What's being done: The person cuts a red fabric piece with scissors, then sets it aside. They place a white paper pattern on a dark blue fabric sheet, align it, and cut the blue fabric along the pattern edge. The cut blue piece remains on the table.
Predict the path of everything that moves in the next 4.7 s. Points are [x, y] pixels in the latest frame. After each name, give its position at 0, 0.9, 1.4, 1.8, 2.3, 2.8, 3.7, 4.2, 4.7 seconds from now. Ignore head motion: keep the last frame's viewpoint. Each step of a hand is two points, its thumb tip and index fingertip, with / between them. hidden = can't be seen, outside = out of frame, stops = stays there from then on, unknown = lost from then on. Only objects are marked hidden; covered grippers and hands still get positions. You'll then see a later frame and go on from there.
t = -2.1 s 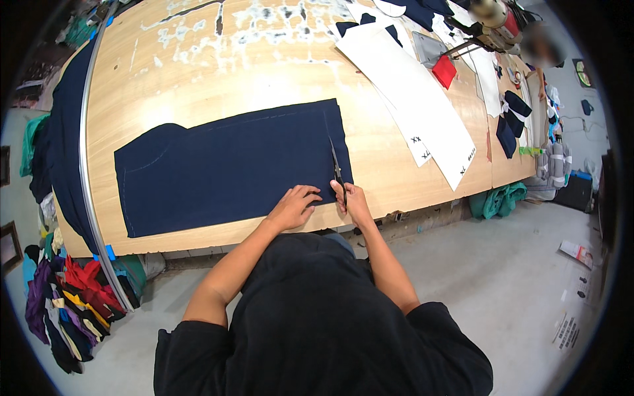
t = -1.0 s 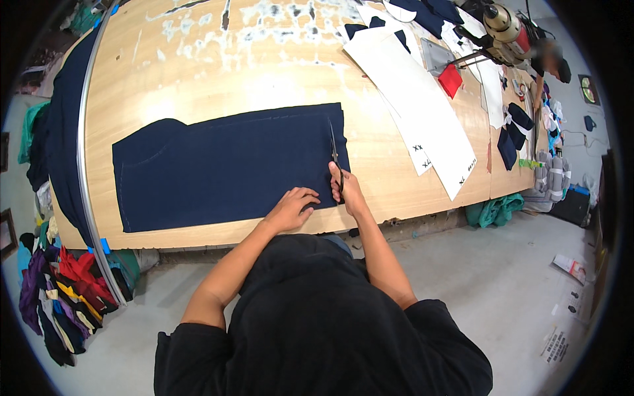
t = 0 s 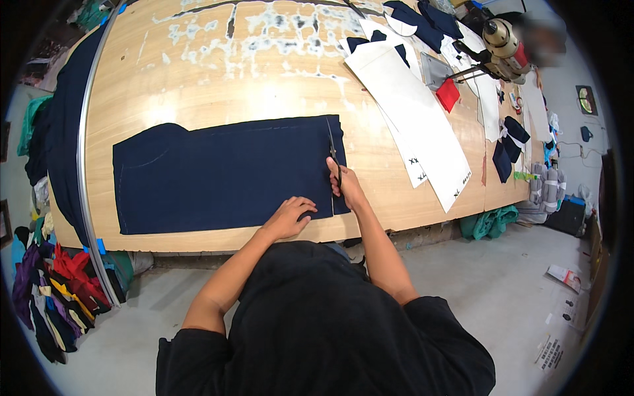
black tailor scissors: [333, 151] [335, 151] [346, 139] [341, 177] [400, 184] [393, 193] [389, 206] [392, 195] [395, 196]
dark blue fabric panel: [226, 177] [226, 177] [226, 177] [226, 177] [226, 177] [226, 177] [226, 175] [248, 171] [268, 173]
narrow dark blue fabric strip: [340, 148] [340, 148] [340, 167] [354, 161] [399, 159] stops
left hand: [309, 219]/[315, 212] [305, 217]/[312, 209] [303, 210]/[306, 200] [325, 201]/[323, 187] [366, 208]/[364, 202] [385, 271]/[383, 264] [286, 187]/[273, 169] [319, 172]/[301, 155] [306, 192]/[299, 178]
right hand: [328, 160]/[334, 177] [322, 147]/[330, 164] [328, 138]/[332, 155] [335, 188]/[345, 187] [387, 193]/[393, 198] [388, 208]/[397, 198] [380, 219]/[389, 220] [381, 213]/[392, 210] [385, 212]/[394, 205]

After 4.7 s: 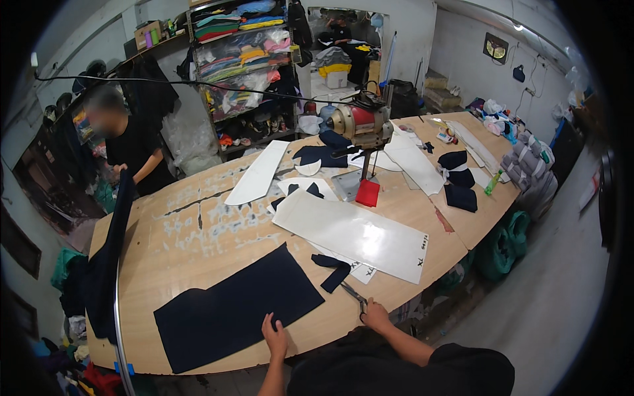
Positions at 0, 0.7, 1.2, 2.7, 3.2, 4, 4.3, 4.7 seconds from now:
left hand: [278, 322]/[272, 314] [299, 343]/[301, 338] [331, 340]/[333, 336] [298, 378]/[297, 373] [288, 378]/[286, 375] [381, 322]/[377, 319] [459, 257]/[457, 246] [449, 263]/[445, 248]
right hand: [362, 315]/[369, 306] [481, 185]/[484, 162] unknown

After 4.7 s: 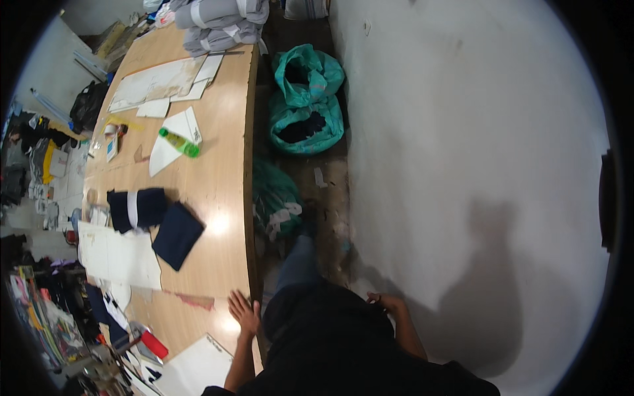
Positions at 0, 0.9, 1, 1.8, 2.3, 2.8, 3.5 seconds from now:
left hand: [256, 302]/[234, 291] [244, 99]/[236, 87] [243, 99]/[235, 87] [243, 94]/[220, 90] [235, 89]/[219, 95] [253, 86]/[248, 97] [286, 18]/[292, 22]
right hand: [367, 289]/[365, 303] [378, 91]/[377, 95] [380, 84]/[379, 87] outside outside outside outside

